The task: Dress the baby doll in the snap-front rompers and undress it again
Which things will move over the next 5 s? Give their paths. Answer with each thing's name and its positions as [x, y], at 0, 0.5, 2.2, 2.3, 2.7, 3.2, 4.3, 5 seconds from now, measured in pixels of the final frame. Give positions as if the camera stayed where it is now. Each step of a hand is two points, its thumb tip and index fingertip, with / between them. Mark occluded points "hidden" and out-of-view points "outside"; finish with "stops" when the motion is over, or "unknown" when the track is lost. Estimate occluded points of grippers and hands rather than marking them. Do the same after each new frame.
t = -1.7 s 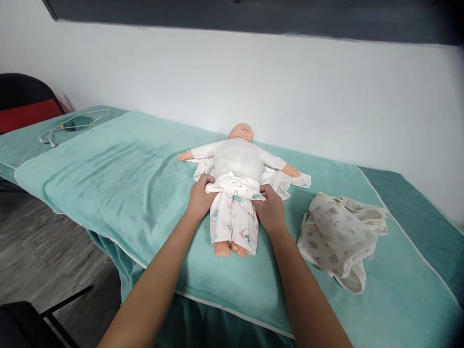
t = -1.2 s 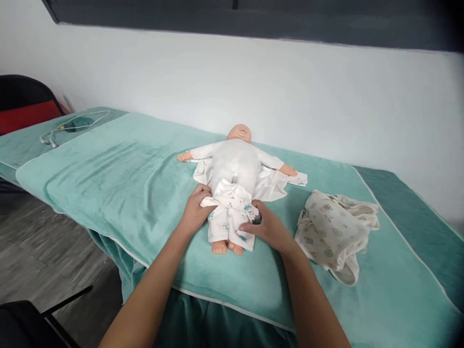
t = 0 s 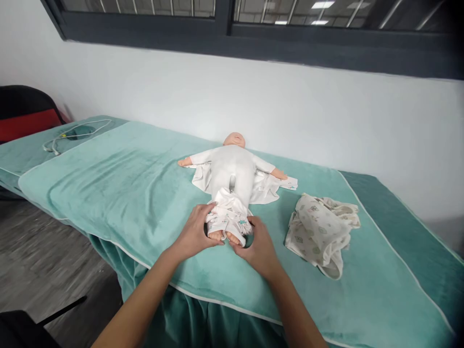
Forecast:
baby doll with white cloth body: [233, 171] [233, 171] [233, 171] [233, 171] [233, 171] [233, 171] [235, 169] [194, 155]
white baby pants with teal print: [228, 217] [228, 221] [263, 317] [259, 301] hidden [203, 190] [223, 234] [223, 234]
left hand: [222, 240]/[216, 202] [213, 232]/[214, 207] [212, 179]/[145, 135] [218, 152]/[149, 132] unknown

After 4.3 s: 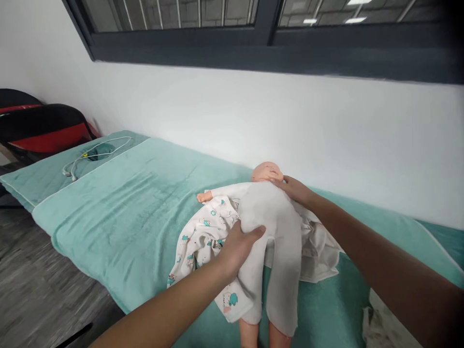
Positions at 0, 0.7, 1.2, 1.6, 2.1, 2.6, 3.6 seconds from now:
baby doll with white cloth body: [270, 224] [209, 207] [172, 168] [171, 171] [173, 175] stops
white baby pants with teal print: [204, 244] [204, 244] [204, 244] [204, 244] [202, 257] outside hidden
white baby top with teal print: [316, 249] [316, 249] [316, 249] [316, 249] [277, 234] [332, 318] outside
left hand: [268, 226]/[261, 218] [202, 200]/[211, 199] [165, 163]/[172, 167] [161, 169]/[162, 171] [213, 229]/[207, 215] [290, 263]/[294, 256] [298, 323]/[287, 249]
right hand: [272, 178]/[273, 180] [242, 164]/[248, 166] [191, 144]/[196, 145] [209, 152]/[217, 154] [276, 208]/[278, 208] [328, 257]/[314, 253] [289, 325]/[281, 249]

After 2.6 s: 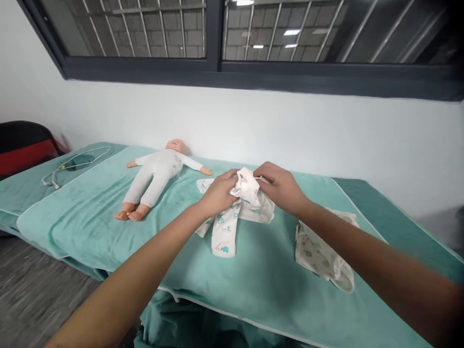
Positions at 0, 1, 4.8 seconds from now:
white baby top with teal print: [255, 199] [258, 187] hidden
left hand: [242, 191]/[244, 188] [232, 188]/[230, 169] unknown
right hand: [256, 179]/[251, 181] [234, 200]/[233, 179] unknown

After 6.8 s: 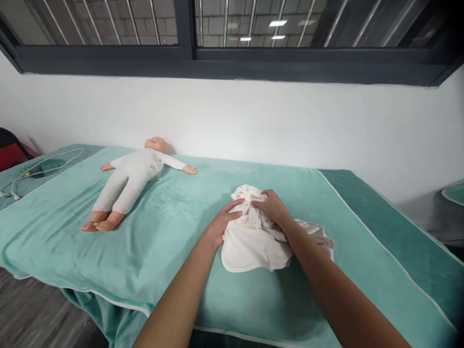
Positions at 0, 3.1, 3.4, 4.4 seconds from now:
cream printed snap-front baby top: [252, 235] [252, 235] [253, 233] [204, 216]
cream printed baby pants: [315, 240] hidden [343, 254] [357, 250]
left hand: [244, 212]/[244, 199] [235, 206]/[235, 206] [246, 208]/[244, 208] [148, 175]/[155, 165]

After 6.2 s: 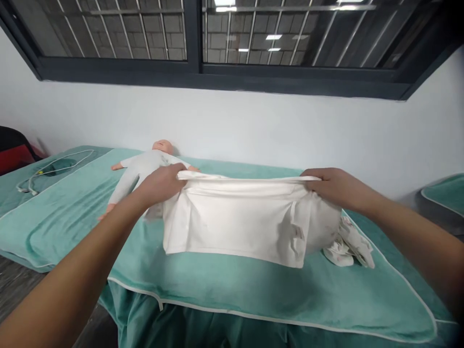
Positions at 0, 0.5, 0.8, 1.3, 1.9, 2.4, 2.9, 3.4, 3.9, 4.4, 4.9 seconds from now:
cream printed snap-front baby top: [239, 217] [233, 210] [231, 210] [230, 201] [230, 201] [229, 200] [230, 201] [230, 201] [230, 201] [228, 200] [226, 201]
left hand: [186, 179]/[187, 178] [203, 187]/[202, 179] [217, 197]/[219, 195] [219, 183]/[215, 176] [221, 183]/[216, 179] [222, 191]/[216, 184] [219, 193]/[216, 187] [216, 193]/[217, 188] [214, 194]/[219, 190] [177, 198]/[174, 189] [167, 188]/[172, 177]
right hand: [308, 185]/[300, 189] [269, 191]/[263, 184] [238, 197]/[239, 195] [239, 185]/[241, 177] [237, 186]/[241, 181] [232, 192]/[239, 186] [239, 193]/[243, 186] [222, 186]/[229, 180] [231, 189]/[239, 183] stops

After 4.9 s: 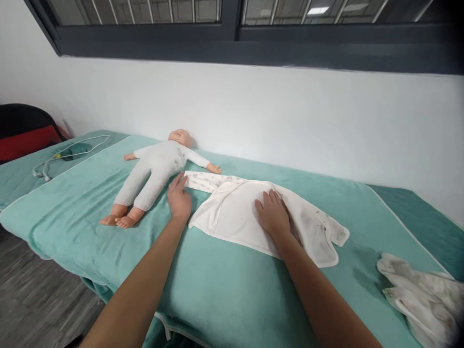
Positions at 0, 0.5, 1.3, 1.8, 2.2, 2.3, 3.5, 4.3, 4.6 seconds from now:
cream printed snap-front baby top: [250, 215] [254, 215] [260, 219] [254, 217] [254, 216] [254, 217] [258, 218] stops
left hand: [180, 190]/[187, 177] [200, 187]/[202, 194] [191, 185]/[196, 193] [207, 201]/[208, 201] [210, 203]/[209, 199] [210, 203]/[209, 201] [209, 190]/[206, 191] [198, 203]/[198, 200] [177, 201]/[179, 195]
right hand: [259, 201]/[265, 193] [250, 204]/[255, 192] [212, 235]/[216, 214] [302, 227]/[299, 213] [338, 225]/[342, 220] [344, 221]/[347, 216] [218, 202]/[221, 189] [235, 214]/[241, 201] [237, 234]/[240, 216]

